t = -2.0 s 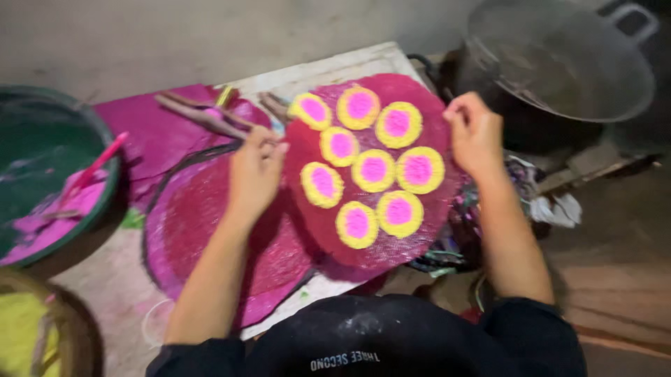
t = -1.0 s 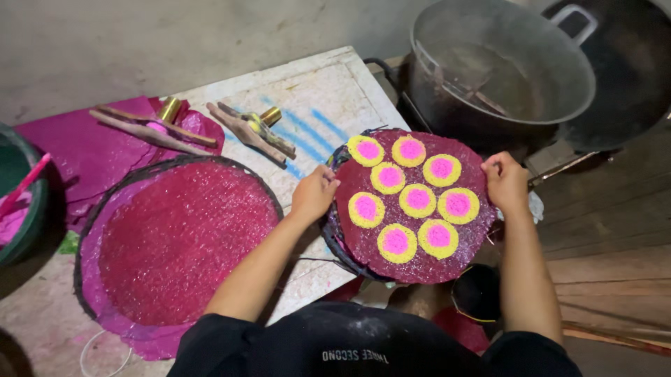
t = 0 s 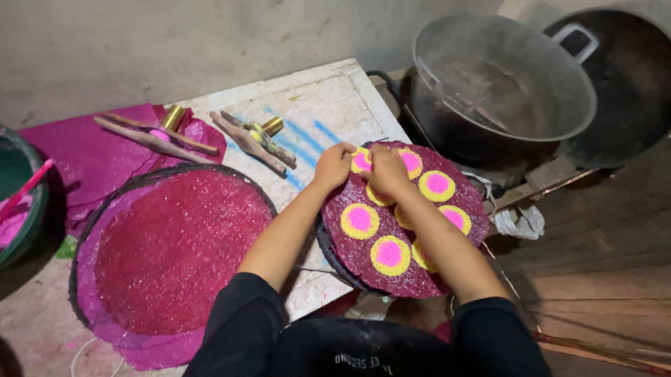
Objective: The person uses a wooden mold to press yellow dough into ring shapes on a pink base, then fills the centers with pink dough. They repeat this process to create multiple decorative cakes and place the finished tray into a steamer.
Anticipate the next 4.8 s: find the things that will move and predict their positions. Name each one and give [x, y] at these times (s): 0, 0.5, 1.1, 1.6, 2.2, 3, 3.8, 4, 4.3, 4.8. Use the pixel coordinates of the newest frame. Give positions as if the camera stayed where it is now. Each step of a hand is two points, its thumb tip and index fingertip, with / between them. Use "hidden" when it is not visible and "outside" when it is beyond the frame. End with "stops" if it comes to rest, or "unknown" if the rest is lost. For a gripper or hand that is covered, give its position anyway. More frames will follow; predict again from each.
small yellow and pink dough cake: [362, 160] [363, 149] [198, 289] outside [25, 313] [10, 257] outside outside stops
left hand: [349, 153]/[353, 148] [342, 151]/[345, 139] [180, 248]/[222, 221] [19, 359]/[71, 306] outside outside outside outside [109, 372]/[97, 365] [82, 375]/[81, 375]
right hand: [360, 174]/[372, 153] [356, 156]/[356, 141] [185, 311]/[175, 240] [105, 364]/[68, 355] [8, 239]/[9, 230] [49, 244]/[62, 241] [35, 260]/[44, 257] [79, 218]/[75, 211] [276, 165]/[295, 126] [267, 181]/[273, 178]

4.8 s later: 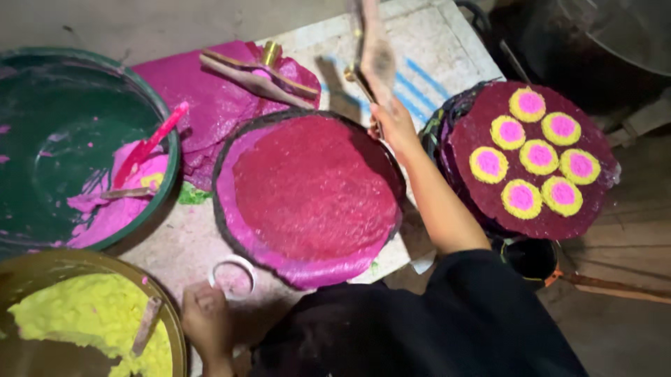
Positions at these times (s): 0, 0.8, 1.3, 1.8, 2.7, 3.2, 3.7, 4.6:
wooden dough press with brass nozzle: [373, 58] [399, 159] [403, 159] [388, 156] [260, 228] [259, 215] [289, 209] [302, 269]
white plastic ring: [233, 278] [287, 186] [287, 186] [280, 204] [242, 248] stops
round woven tray with pink liner: [309, 197] [303, 192] [299, 194] [294, 198] stops
left hand: [213, 289]/[211, 288] [255, 220]/[225, 215] [241, 236]/[222, 228] [261, 208]/[252, 203] [163, 233]/[189, 227] [173, 208]/[195, 209] [198, 213]/[226, 185] [325, 294]/[301, 230]
right hand: [375, 106]/[374, 105] [398, 200]/[401, 178] [397, 204]/[403, 183] [423, 192]/[382, 185] [295, 211]/[330, 228] [294, 200]/[314, 205] [335, 187]/[359, 201] [359, 281]/[364, 256]

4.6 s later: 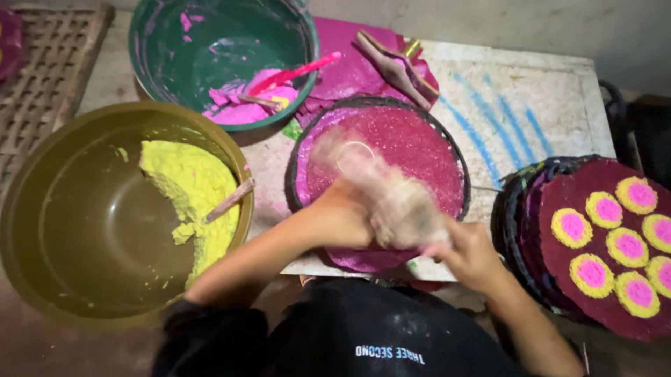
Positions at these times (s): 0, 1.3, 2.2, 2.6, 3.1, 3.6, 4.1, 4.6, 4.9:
wooden dough press with brass nozzle: [398, 207] [60, 258] [57, 283] [41, 271] [170, 240] [168, 231] [83, 207] [113, 204] [171, 220]
wooden dough spatula: [229, 200] [229, 200] [204, 212] [190, 219] [249, 194] [267, 192] [192, 234] [213, 202] [266, 192]
left hand: [392, 248]/[405, 182] [109, 274]/[101, 260] [92, 275]/[67, 269] [69, 258]/[29, 257] [190, 242]/[174, 214] [179, 223]/[156, 192] [114, 202]/[70, 189] [128, 205]/[51, 180] [196, 216]/[170, 183]
right hand: [429, 253]/[436, 240] [179, 190]/[149, 157] [222, 194]/[220, 189] [229, 195]/[197, 207] [210, 246]/[176, 242] [227, 231]/[193, 223] [222, 237]/[193, 213] [251, 208]/[231, 192] [219, 229]/[200, 216]

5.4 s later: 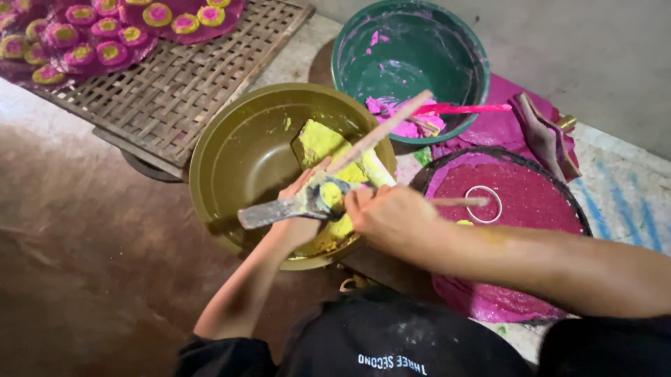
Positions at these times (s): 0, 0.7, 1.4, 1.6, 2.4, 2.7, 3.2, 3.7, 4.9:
wooden dough press with brass nozzle: [320, 192] [280, 159] [327, 156] [458, 209] [567, 268] [624, 301] [664, 316] [658, 310] [548, 257]
round woven tray with pink liner: [505, 232] [505, 232] [505, 232] [505, 232] [505, 232] [506, 237] [500, 249] [500, 235] [539, 216]
wooden dough spatula: [432, 202] [348, 204] [368, 199] stops
left hand: [333, 205]/[331, 162] [302, 182]/[291, 150] [340, 198]/[342, 192] [417, 258]/[435, 225] [558, 295]/[569, 277] [479, 193]/[467, 162] [437, 264]/[429, 240] [450, 275]/[430, 246] [481, 175]/[508, 171]
right hand: [372, 216]/[362, 196] [369, 215]/[359, 195] [377, 167]/[381, 114] [551, 176]/[527, 102] [606, 347]/[576, 284] [599, 369]/[580, 322] [620, 373]/[597, 321] [610, 363]/[595, 315] [592, 284]/[550, 316]

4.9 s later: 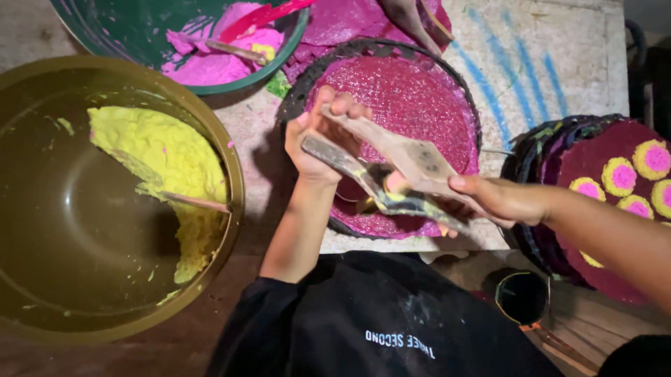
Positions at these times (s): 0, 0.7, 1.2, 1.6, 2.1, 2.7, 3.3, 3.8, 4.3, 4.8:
wooden dough press with brass nozzle: [404, 173] [373, 150] [356, 158] [475, 137] [535, 167] [535, 176] [439, 168] [367, 149] [372, 141] [357, 155]
white plastic ring: [351, 120] [351, 120] [353, 149] [355, 174] [348, 125] [349, 157] [355, 174] stops
left hand: [300, 115]/[326, 98] [290, 104]/[299, 100] [266, 109]/[283, 108] [362, 176]/[350, 122] [343, 138]/[319, 85] [344, 181]/[348, 176] [364, 172]/[348, 126] [266, 104]/[289, 105] [291, 103]/[303, 107] [274, 115]/[287, 120]
right hand: [451, 178]/[431, 217] [410, 158]/[429, 193] [392, 168]/[400, 196] [536, 165]/[473, 168] [582, 216]/[486, 201] [571, 221]/[484, 204] [488, 192]/[439, 203] [406, 149]/[423, 191] [404, 144]/[414, 158] [391, 156]/[412, 187]

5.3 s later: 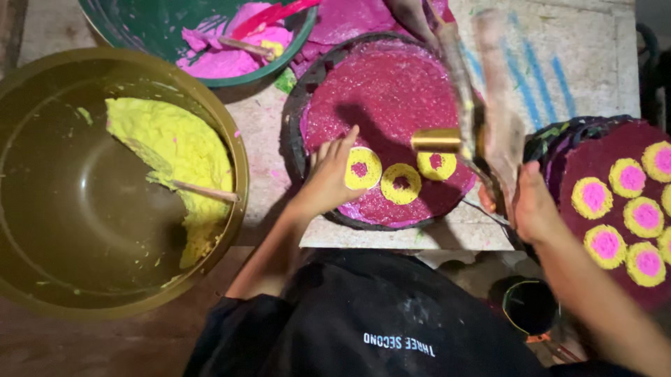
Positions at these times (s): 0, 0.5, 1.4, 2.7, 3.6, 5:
wooden dough press with brass nozzle: [484, 136] [537, 171] [514, 157] [358, 150] [403, 138] [273, 203]
white plastic ring: [360, 169] [344, 116] [344, 154] [350, 170] [350, 170] hidden
round woven tray with pink liner: [381, 131] [398, 136] [388, 135] [378, 140] stops
left hand: [364, 193]/[351, 129] [335, 125]/[308, 76] [348, 181]/[348, 174] [267, 109]/[289, 126] [330, 136]/[328, 108] [269, 269]/[297, 246]
right hand: [536, 166]/[483, 180] [557, 221]/[492, 209] [535, 204]/[475, 195] [389, 155]/[406, 174] [447, 158]/[447, 187] [352, 138]/[339, 126]

